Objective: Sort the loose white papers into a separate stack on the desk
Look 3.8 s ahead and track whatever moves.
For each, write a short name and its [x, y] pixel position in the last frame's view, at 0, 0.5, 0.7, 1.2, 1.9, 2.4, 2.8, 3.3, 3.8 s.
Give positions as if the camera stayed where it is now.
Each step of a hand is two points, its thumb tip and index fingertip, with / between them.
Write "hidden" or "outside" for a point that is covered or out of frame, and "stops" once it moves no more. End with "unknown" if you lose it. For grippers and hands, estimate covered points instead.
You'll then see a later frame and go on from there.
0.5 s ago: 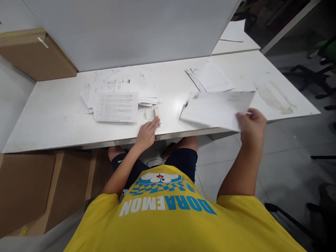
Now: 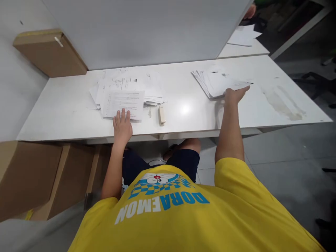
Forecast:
white paper set with corner QR code: [219, 95] [218, 86] stops
white paper set with dense text: [124, 104] [120, 101] [118, 97] [120, 97] [138, 125] [134, 125] [127, 129] [144, 139] [176, 136]
left hand: [131, 124]/[130, 111] [125, 112]/[126, 101] [126, 105]/[124, 95] [132, 108]/[125, 95] [132, 134]/[135, 124] [134, 141]/[116, 122] [109, 130]/[102, 121] [124, 137]/[120, 131] [152, 136]/[147, 127]

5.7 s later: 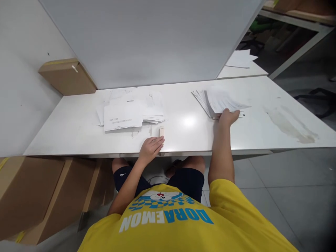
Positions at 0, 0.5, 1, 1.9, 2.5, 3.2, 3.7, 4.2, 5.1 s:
white paper set with title page: [123, 115] [123, 115] [123, 115] [127, 130] [137, 139] [156, 136] [176, 131] [196, 130] [214, 127]
left hand: [162, 146]/[166, 140] [138, 138]/[138, 129] [121, 129]/[122, 125] [128, 146]/[129, 143] [106, 142]/[113, 138] [114, 119]/[116, 125] [161, 132]/[157, 123] [171, 136]/[169, 132] [188, 138]/[186, 131]

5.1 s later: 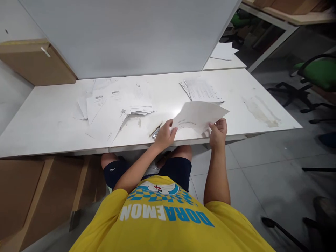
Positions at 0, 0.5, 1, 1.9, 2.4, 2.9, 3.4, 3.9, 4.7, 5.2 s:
white paper set with title page: [200, 116] [193, 117] [191, 127] [176, 145] [177, 144] [177, 141] [176, 141] [210, 89] [202, 90] [201, 94]
white sheets with small QR code: [109, 125] [109, 125] [109, 125] [109, 125] [109, 125] [109, 125] [109, 125] [109, 125] [86, 125] [70, 137]
cream stapler: [156, 131] [156, 131] [160, 129] [151, 125] [151, 125] [152, 122] [153, 125] [151, 127] stops
left hand: [176, 128]/[174, 122] [173, 126]/[173, 118] [163, 132]/[165, 124] [152, 119]/[151, 114] [151, 119]/[150, 115] [152, 120]/[151, 115] [154, 121]/[155, 117] [151, 119]/[153, 117] [123, 126]/[114, 115] [93, 124]/[85, 117]
right hand: [208, 123]/[214, 118] [211, 119]/[210, 114] [207, 128]/[207, 126] [190, 140]/[188, 140] [192, 139]/[190, 139] [192, 138]/[190, 138] [191, 139]/[190, 138] [216, 105]/[218, 104] [204, 102]/[213, 99] [203, 104]/[210, 100]

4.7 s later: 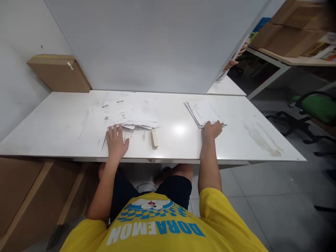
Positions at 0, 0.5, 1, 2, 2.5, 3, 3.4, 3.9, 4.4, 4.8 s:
white sheets with small QR code: [96, 133] [77, 142] [89, 128] [110, 117] [113, 114] [110, 102] [142, 138] [126, 155] [120, 151] [122, 150]
left hand: [129, 138]/[122, 125] [100, 132]/[94, 124] [90, 133]/[91, 126] [119, 126]/[117, 116] [123, 123]/[121, 113] [109, 113]/[104, 100] [148, 153]/[148, 143] [107, 148]/[105, 136] [100, 153]/[96, 147] [98, 153]/[98, 150]

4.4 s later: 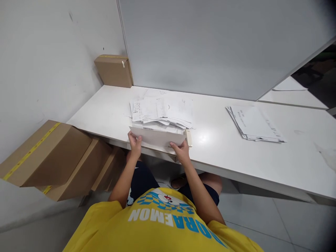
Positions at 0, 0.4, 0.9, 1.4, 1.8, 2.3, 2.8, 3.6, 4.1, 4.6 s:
white sheets with small QR code: [158, 139] [159, 138] [190, 147] [201, 146] [203, 146] [211, 146] [216, 161] [211, 165] [210, 161] [209, 160]
white printed form sheet: [144, 110] [144, 110] [144, 107] [151, 110] [155, 119] [151, 113] [152, 106] stops
left hand: [139, 137]/[135, 131] [137, 136]/[136, 134] [153, 118]/[152, 111] [161, 116]/[153, 105] [148, 118]/[140, 115] [146, 113]/[139, 111] [173, 141]/[177, 136] [190, 145]/[196, 141] [190, 145]/[197, 139] [191, 139]/[195, 139]
right hand: [169, 143]/[170, 138] [171, 144]/[172, 145] [204, 155]/[204, 157] [212, 155]/[211, 156] [213, 154]/[212, 155] [218, 157]/[217, 156] [227, 168]/[227, 165] [225, 172]/[225, 172] [226, 167]/[226, 167] [225, 166]/[226, 166]

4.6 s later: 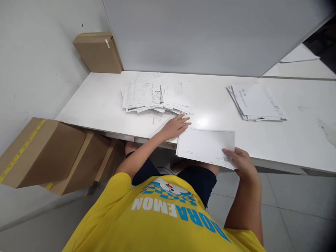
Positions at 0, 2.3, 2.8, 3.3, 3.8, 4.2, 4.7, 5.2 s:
white sheets with small QR code: [206, 146] hidden [269, 95] [257, 103] stops
left hand: [187, 126]/[192, 125] [189, 118]/[192, 117] [187, 117]/[191, 117] [182, 117]/[187, 116] [124, 108]/[119, 105] [125, 112]/[125, 109] [125, 111]/[126, 109] [123, 110]/[128, 114]

